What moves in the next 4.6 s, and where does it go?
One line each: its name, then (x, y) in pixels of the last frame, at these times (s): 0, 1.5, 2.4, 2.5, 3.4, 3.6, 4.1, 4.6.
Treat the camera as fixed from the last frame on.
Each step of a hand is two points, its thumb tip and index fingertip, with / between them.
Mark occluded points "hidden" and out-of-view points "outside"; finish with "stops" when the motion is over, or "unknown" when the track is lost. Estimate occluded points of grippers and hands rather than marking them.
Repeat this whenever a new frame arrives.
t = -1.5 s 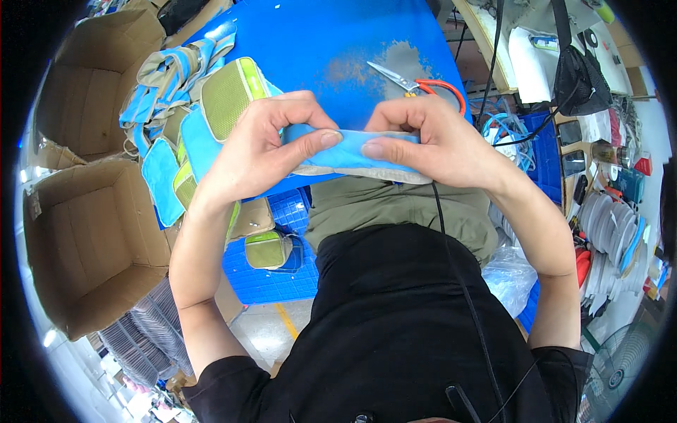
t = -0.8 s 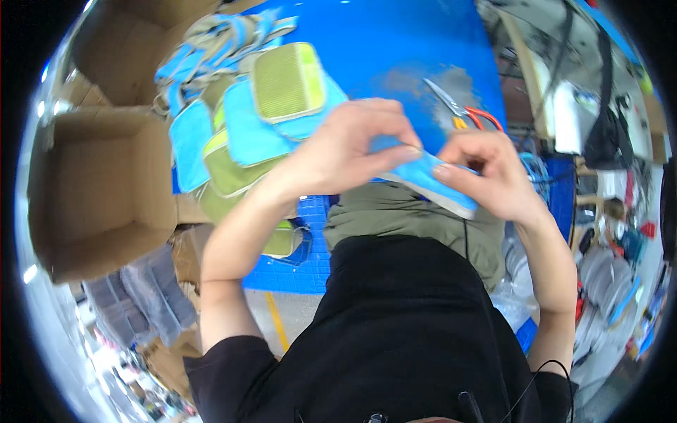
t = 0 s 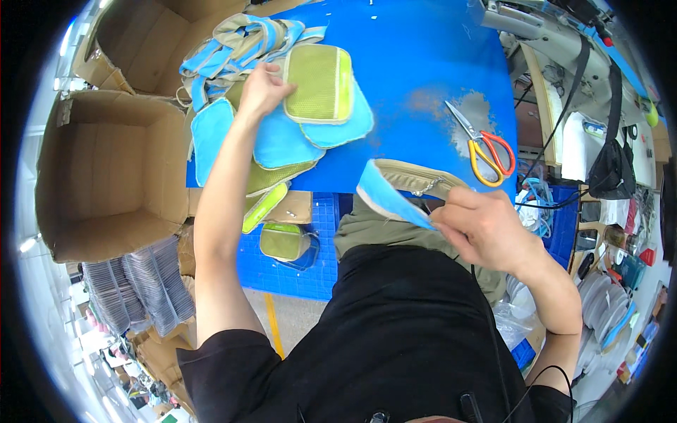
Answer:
blue and khaki zippered fabric loop: (407, 192) (453, 175) (453, 200) (446, 207) (460, 209) (469, 214) (491, 220) (463, 75)
green mesh pouch panel: (318, 84) (473, 127) (475, 159) (468, 166) (477, 172) (484, 176) (504, 162) (522, 148)
left hand: (294, 85)/(277, 72) (446, 124)/(440, 118) (426, 150)/(412, 150) (421, 159)/(406, 158) (436, 168)/(424, 159) (446, 171)/(438, 163) (479, 156)/(471, 139) (468, 25)/(459, 2)
right hand: (449, 229)/(446, 225) (486, 173)/(489, 166) (487, 192)/(501, 197) (484, 199)/(502, 205) (494, 197)/(511, 207) (500, 199)/(516, 211) (517, 210)/(532, 219) (504, 80)/(480, 65)

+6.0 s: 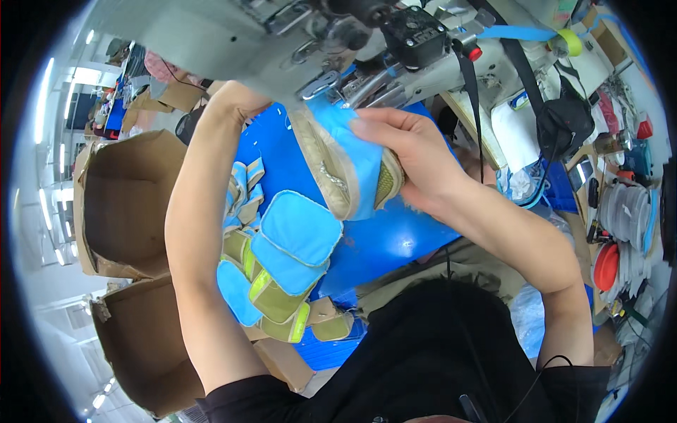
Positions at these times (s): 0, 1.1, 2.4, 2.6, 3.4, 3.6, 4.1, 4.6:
blue and khaki zippered fabric loop: (341, 157) (351, 190) (348, 172) (351, 177) (327, 179) (320, 170) (355, 178) (349, 191)
green mesh pouch panel: (389, 178) (404, 231) (408, 228) (409, 235) hidden hidden hidden (365, 158)
left hand: (303, 80)/(310, 54) (359, 229)/(371, 228) (389, 221)/(392, 209) (390, 225)/(395, 211) (280, 114)/(288, 107) (275, 94)/(285, 95) (267, 141)/(258, 130) (332, 156)/(325, 143)
right hand: (358, 126)/(347, 124) (388, 202)/(372, 201) (364, 172)/(366, 174) (382, 193)/(380, 200) (369, 211)/(371, 211) (373, 213)/(377, 216) (380, 220)/(383, 224) (370, 228)/(377, 229)

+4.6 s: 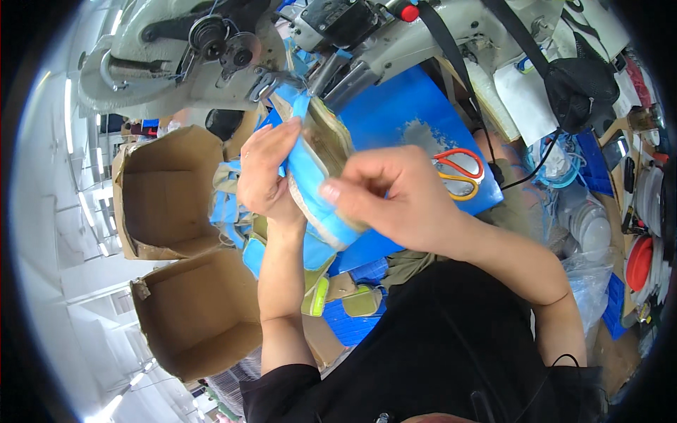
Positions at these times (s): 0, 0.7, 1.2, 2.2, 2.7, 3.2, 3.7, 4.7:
blue and khaki zippered fabric loop: (317, 169) (318, 128) (322, 139) (325, 134) (316, 146) (331, 139) (334, 141) (324, 148)
green mesh pouch panel: (331, 137) hidden hidden hidden (321, 108) hidden hidden (343, 126)
left hand: (306, 138)/(295, 127) (344, 153)/(338, 139) (325, 122)/(318, 111) (328, 138)/(329, 124) (310, 121)/(296, 113) (334, 140)/(331, 122) (323, 124)/(318, 102) (338, 151)/(327, 115)
right hand: (332, 204)/(345, 205) (342, 140)/(343, 126) (330, 116)/(329, 101) (335, 126)/(335, 110) (327, 125)/(330, 107) (338, 131)/(333, 116) (344, 126)/(333, 118) (339, 140)/(330, 122)

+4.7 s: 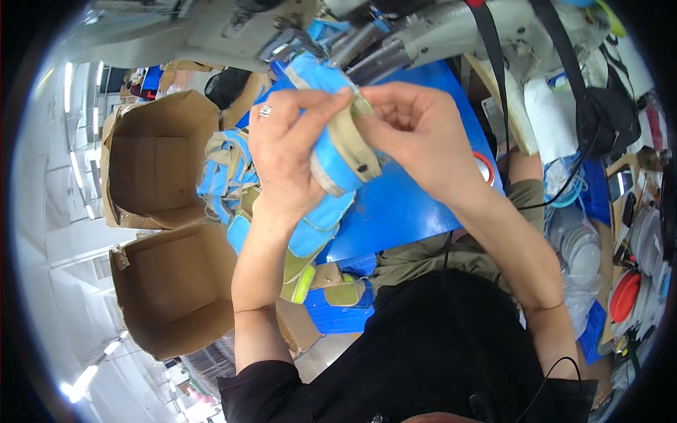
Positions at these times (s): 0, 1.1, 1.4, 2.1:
blue and khaki zippered fabric loop: (338, 132) (306, 118) (340, 119) (328, 115)
green mesh pouch panel: (364, 110) (345, 101) hidden hidden
left hand: (354, 137)/(348, 95) (320, 104)/(309, 78) (340, 120)/(341, 103) (314, 82)/(334, 82)
right hand: (357, 125)/(349, 104) (340, 102)/(341, 88) (352, 105)/(355, 98) (338, 94)/(349, 79)

